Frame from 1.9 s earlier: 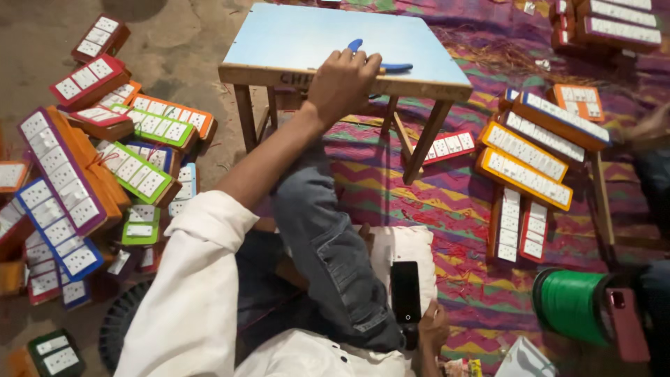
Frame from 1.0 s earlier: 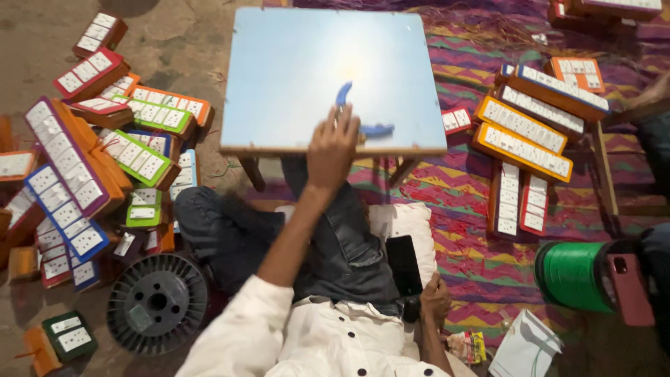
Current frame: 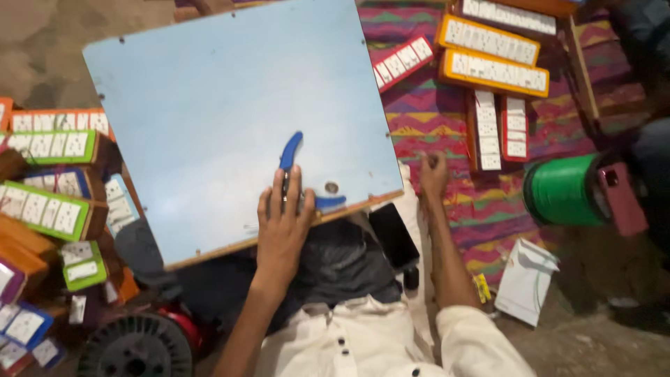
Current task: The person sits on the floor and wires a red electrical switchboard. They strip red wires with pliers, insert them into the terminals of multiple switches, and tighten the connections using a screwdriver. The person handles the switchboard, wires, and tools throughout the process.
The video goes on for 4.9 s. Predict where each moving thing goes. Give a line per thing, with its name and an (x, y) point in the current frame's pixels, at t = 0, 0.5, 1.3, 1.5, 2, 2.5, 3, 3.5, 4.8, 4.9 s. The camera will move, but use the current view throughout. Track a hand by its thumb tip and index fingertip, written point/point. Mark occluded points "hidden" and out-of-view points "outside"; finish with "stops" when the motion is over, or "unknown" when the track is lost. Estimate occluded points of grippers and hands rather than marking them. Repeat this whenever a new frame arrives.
small wooden table with light blue top: (246, 126) (243, 131) (242, 140) stops
blue-handled wire stripper pliers: (301, 183) (302, 178) (296, 145) stops
red switchboard with white switches: (401, 63) (400, 70) (391, 125) (416, 156) (338, 179) (295, 187) (309, 191) (307, 186) (277, 202) (277, 202)
left hand: (309, 213)/(309, 189) (304, 222)/(313, 190) (336, 243)/(338, 206) (321, 224)/(332, 194) (299, 195)/(281, 173) (229, 205)/(222, 198) (261, 263)/(233, 222) (258, 234)/(223, 202) (142, 226)/(176, 232) (145, 224)/(175, 231)
right hand: (420, 149)/(426, 152) (380, 68)/(384, 59) (397, 126)/(391, 107) (445, 182)/(433, 155) (315, 285)/(317, 230) (315, 238)/(324, 201) (334, 222)/(332, 188) (345, 157)/(340, 160) (345, 162)/(345, 163) (341, 164)/(344, 163)

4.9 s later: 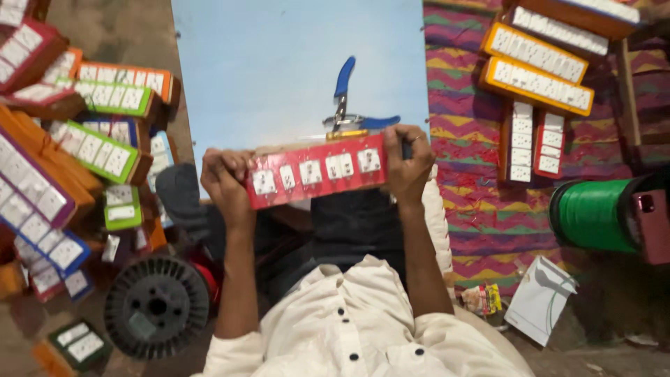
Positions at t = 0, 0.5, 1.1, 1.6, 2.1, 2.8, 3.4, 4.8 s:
red switchboard with white switches: (316, 171) (337, 171) (336, 177) (334, 168) (332, 170) (327, 173) (329, 171) (333, 175)
clear plastic film: hidden hidden hidden hidden hidden hidden (348, 170) (415, 183)
left hand: (209, 155)/(230, 169) (265, 150)/(269, 158) (271, 164)/(276, 168) (267, 144)/(276, 156) (306, 178)/(316, 197) (288, 190)/(296, 196) (299, 155)/(310, 157) (320, 154)/(312, 157)
right hand: (389, 132)/(392, 133) (394, 145)/(410, 120) (317, 199)/(330, 151) (299, 188)/(314, 141) (310, 181)/(309, 144) (317, 180)/(325, 178) (357, 170)/(362, 182) (417, 168)/(415, 154)

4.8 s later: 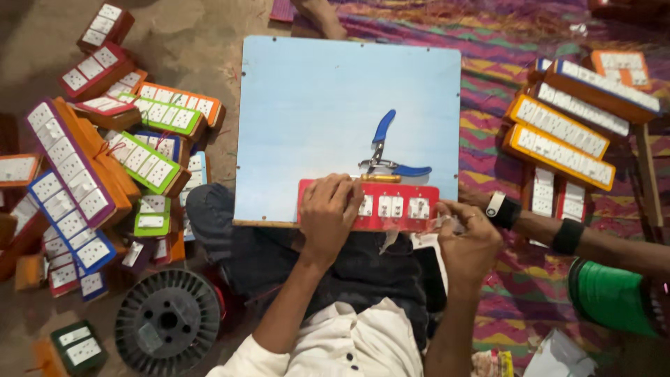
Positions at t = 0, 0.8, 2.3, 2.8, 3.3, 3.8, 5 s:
clear plastic film: (444, 224) (405, 240) (437, 244) (457, 250) (429, 243) (419, 249) (415, 234)
right hand: (447, 210)/(446, 197) (394, 229)/(413, 229) (430, 230)/(440, 231) (436, 219)/(447, 225) (423, 233)/(435, 219) (406, 231)/(414, 218) (412, 232)/(402, 221)

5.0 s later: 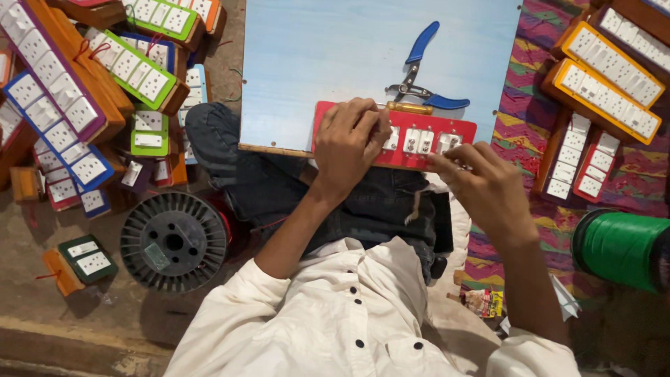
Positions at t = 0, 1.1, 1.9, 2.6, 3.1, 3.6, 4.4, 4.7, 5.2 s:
clear plastic film: (445, 176) (443, 177) (430, 222) hidden hidden hidden hidden hidden hidden
red wire: hidden hidden hidden hidden (271, 228) (293, 219) (213, 294) (238, 329) (228, 366)
left hand: (384, 120)/(375, 119) (385, 119)/(376, 121) (385, 118)/(376, 120) (384, 122)/(375, 123) (234, 166)/(231, 167) (271, 224)/(265, 210) (43, 319)/(25, 297) (39, 326)/(18, 300) (124, 348)/(128, 301)
right hand: (442, 173)/(431, 160) (437, 169)/(445, 153) (426, 217)/(426, 212) (504, 171)/(510, 157) (428, 146)/(435, 125) (453, 176)/(452, 163) (523, 195)/(492, 205) (607, 192)/(578, 202) (618, 204)/(593, 216)

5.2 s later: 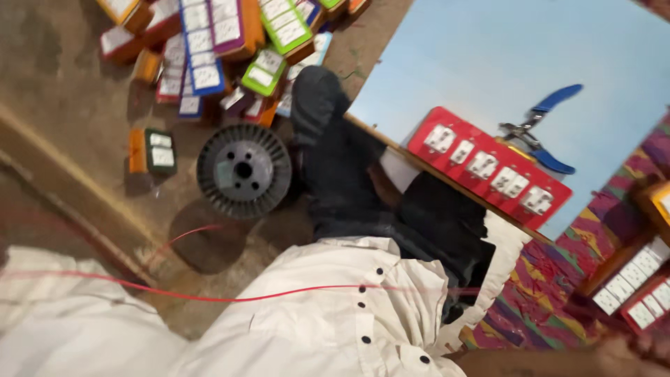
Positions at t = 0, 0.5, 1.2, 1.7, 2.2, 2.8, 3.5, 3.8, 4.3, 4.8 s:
blue-handled wire stripper pliers: (536, 128) (536, 128) (536, 128) (536, 128) (619, 128) (464, 236) (459, 241) (449, 231) (558, 141) (561, 94)
red wire: (262, 296) (368, 289) (437, 239) (429, 225) (432, 221) (438, 212) (442, 218) (433, 200) (435, 200) (480, 226)
left hand: (202, 237)/(218, 201) (323, 213)/(374, 188) (411, 229)/(423, 226) (430, 202)/(433, 204) (439, 199)/(454, 193) (461, 202)/(462, 197) (460, 223)/(422, 215) (456, 212)/(416, 210) (438, 170)/(433, 176) (483, 228)/(487, 223)
right hand: outside outside/(588, 373) (503, 276)/(509, 268) (572, 126)/(566, 148) (625, 140)/(646, 118) (451, 230)/(471, 206) (443, 262)/(446, 219) (441, 259)/(430, 223) (519, 157)/(571, 119) (530, 219)/(525, 225)

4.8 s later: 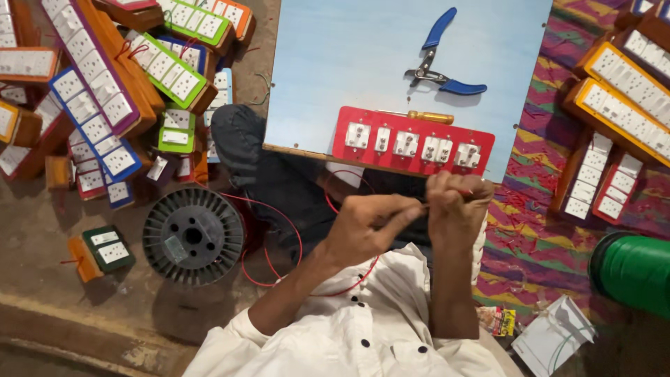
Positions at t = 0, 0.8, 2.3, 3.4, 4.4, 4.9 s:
yellow-handled screwdriver: (422, 116) (422, 116) (422, 116) (420, 115) (463, 183) (507, 183)
red wire: (419, 207) (356, 280) (402, 184) (294, 228) (306, 225) (307, 227)
left hand: (416, 213)/(419, 206) (429, 227)/(403, 230) (379, 197)/(392, 176) (385, 166)/(391, 156) (413, 169)/(409, 160) (403, 147)/(395, 142)
right hand: (456, 189)/(454, 195) (485, 191)/(491, 186) (455, 175)/(448, 204) (439, 106)/(435, 106) (431, 165)/(442, 172) (481, 158)/(486, 169)

